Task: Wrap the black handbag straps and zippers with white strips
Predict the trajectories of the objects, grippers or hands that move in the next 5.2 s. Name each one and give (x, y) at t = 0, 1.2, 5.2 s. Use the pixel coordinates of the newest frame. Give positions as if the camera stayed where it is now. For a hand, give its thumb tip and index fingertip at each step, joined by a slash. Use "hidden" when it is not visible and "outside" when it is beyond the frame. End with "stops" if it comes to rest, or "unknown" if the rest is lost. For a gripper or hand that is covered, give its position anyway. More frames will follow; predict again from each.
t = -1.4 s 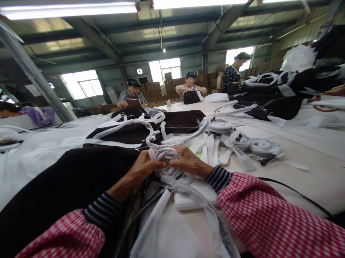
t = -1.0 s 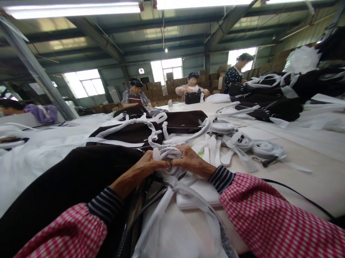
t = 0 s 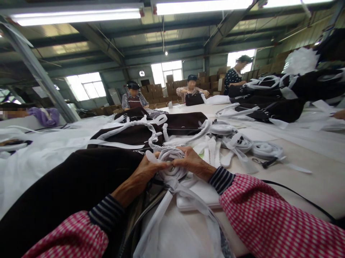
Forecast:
black handbag with white-wrapped handles: (75, 195) (75, 195) (66, 61)
coiled white-wrapped strap: (171, 160) (170, 162) (88, 62)
left hand: (173, 164)/(174, 155) (168, 167)/(170, 161) outside
right hand: (173, 163)/(168, 159) (173, 164)/(166, 157) (89, 60)/(102, 55)

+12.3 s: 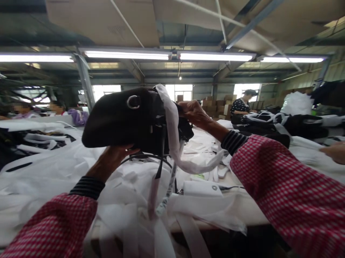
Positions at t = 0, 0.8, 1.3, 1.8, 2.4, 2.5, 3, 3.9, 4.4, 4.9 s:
black handbag with white-wrapped handles: (135, 122) (149, 195) (152, 197) (154, 192) (158, 189) (162, 190) (164, 188) (161, 188) (151, 195) (167, 190)
left hand: (135, 145)/(135, 140) (129, 176)/(131, 162) (120, 180)/(134, 176) (209, 241)/(217, 239) (135, 167)/(142, 155) (142, 165)/(156, 154) (177, 158)/(182, 159) (164, 146)/(159, 152) (160, 146)/(157, 148) (177, 178)/(183, 184)
right hand: (173, 114)/(180, 116) (189, 180)/(175, 176) (191, 176)/(180, 170) (199, 162)/(196, 155) (195, 166)/(195, 168) (193, 170)/(192, 170) (193, 155)/(195, 158) (188, 168)/(196, 170) unknown

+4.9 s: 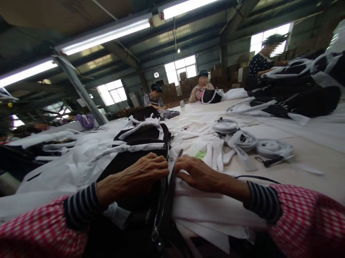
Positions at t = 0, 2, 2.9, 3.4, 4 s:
black handbag with white-wrapped handles: (132, 201) (128, 178) (145, 169) (133, 184) (130, 194)
left hand: (158, 177)/(167, 182) (155, 194)/(154, 188) (153, 196)/(155, 179) (156, 180)/(152, 178) (154, 177)/(155, 178)
right hand: (178, 173)/(175, 179) (161, 159)/(163, 157) (164, 155)/(165, 155) (163, 159)/(163, 157) (165, 163)/(163, 160)

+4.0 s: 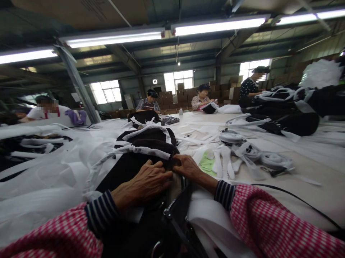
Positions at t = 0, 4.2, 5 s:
right hand: (176, 168)/(173, 165) (209, 161)/(208, 163) (209, 156)/(206, 158)

